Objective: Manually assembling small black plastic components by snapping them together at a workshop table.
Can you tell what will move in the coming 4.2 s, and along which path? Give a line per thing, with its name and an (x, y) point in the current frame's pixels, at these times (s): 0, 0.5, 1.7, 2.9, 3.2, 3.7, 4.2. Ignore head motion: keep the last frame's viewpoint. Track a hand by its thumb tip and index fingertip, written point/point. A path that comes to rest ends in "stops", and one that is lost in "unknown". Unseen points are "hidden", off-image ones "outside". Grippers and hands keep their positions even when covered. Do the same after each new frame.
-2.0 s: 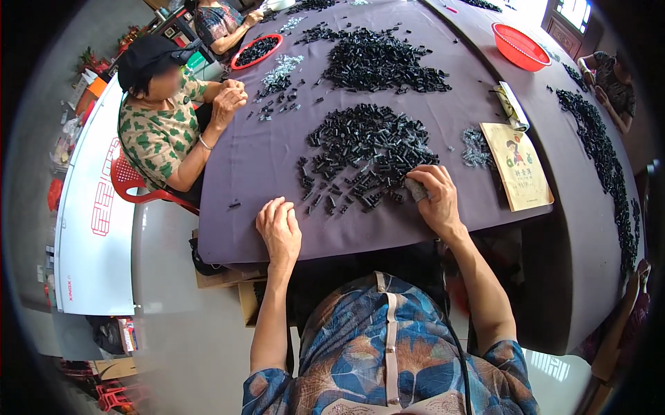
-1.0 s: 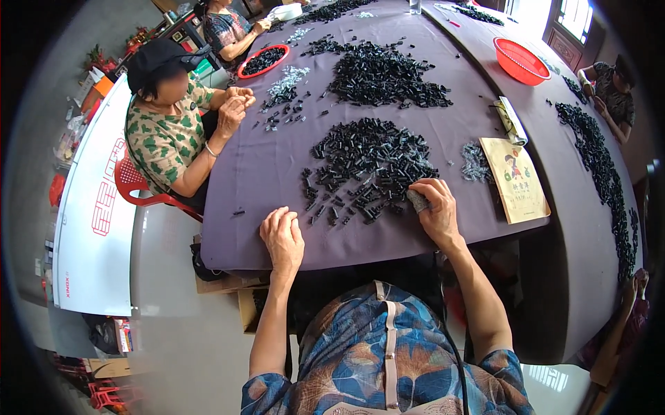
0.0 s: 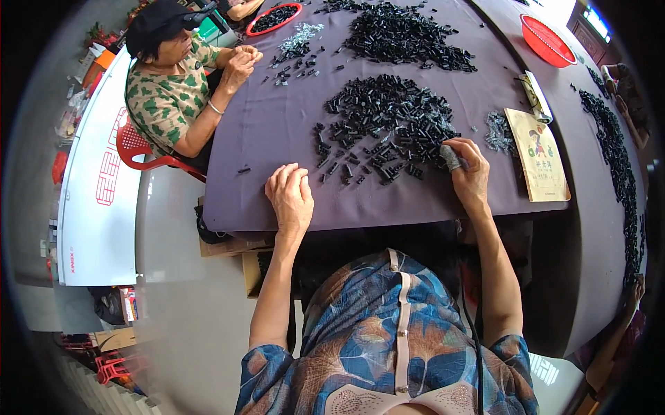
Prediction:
left hand: (305, 177)/(304, 172) (318, 173)/(317, 167) (333, 178)/(326, 161) (338, 175)/(337, 166) (341, 175)/(340, 166) (345, 178)/(349, 168) (341, 179)/(347, 168)

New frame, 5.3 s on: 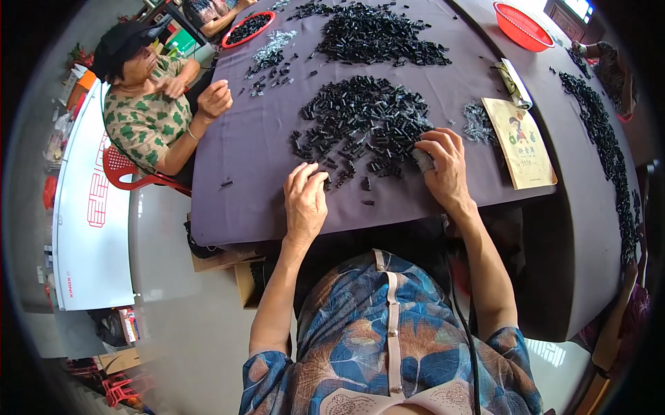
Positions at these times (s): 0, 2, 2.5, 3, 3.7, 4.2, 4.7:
right hand: (429, 162)/(420, 144) (399, 174)/(399, 145) (386, 180)/(395, 144) (380, 188)/(382, 152) (399, 185)/(390, 166) (404, 188)/(388, 163) (416, 163)/(412, 142)

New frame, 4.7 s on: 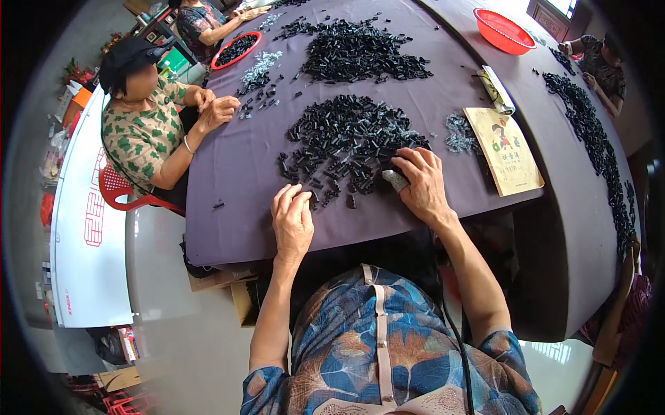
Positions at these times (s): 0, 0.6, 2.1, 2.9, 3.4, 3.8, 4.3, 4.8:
right hand: (400, 178)/(395, 158) (377, 184)/(384, 153) (392, 185)/(383, 162) (345, 180)/(348, 150) (399, 176)/(400, 157) (426, 175)/(415, 153) (424, 182)/(412, 158) (425, 182)/(411, 160)

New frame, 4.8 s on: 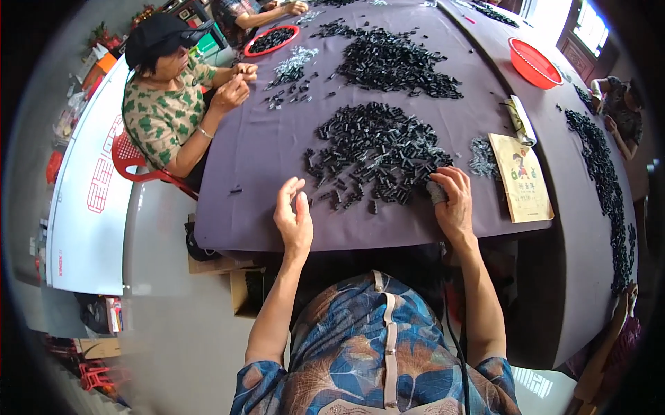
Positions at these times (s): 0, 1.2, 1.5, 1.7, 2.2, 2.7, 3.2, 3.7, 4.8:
left hand: (302, 193)/(297, 180) (371, 213)/(365, 207) (380, 211)/(374, 203) (376, 212)/(375, 200) (371, 210)/(371, 197) (370, 207)/(368, 196) (373, 209)/(371, 199) (369, 213)/(373, 203) (338, 213)/(336, 207)
right hand: (443, 199)/(434, 176) (442, 200)/(432, 178) (441, 199)/(432, 177) (439, 201)/(432, 178) (441, 200)/(434, 177) (444, 202)/(436, 178) (443, 200)/(435, 178) (446, 200)/(436, 178) (388, 214)/(378, 198)

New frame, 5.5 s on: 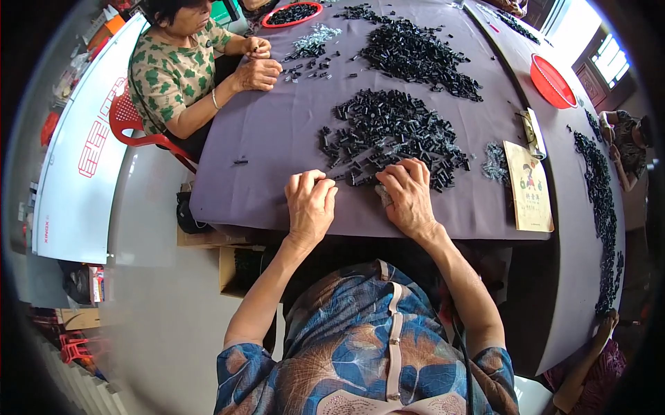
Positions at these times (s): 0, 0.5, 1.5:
left hand: (334, 189)/(332, 185) (325, 183)/(322, 180) (316, 184)/(314, 178)
right hand: (385, 192)/(381, 179) (382, 196)/(381, 188) (389, 206)/(387, 190)

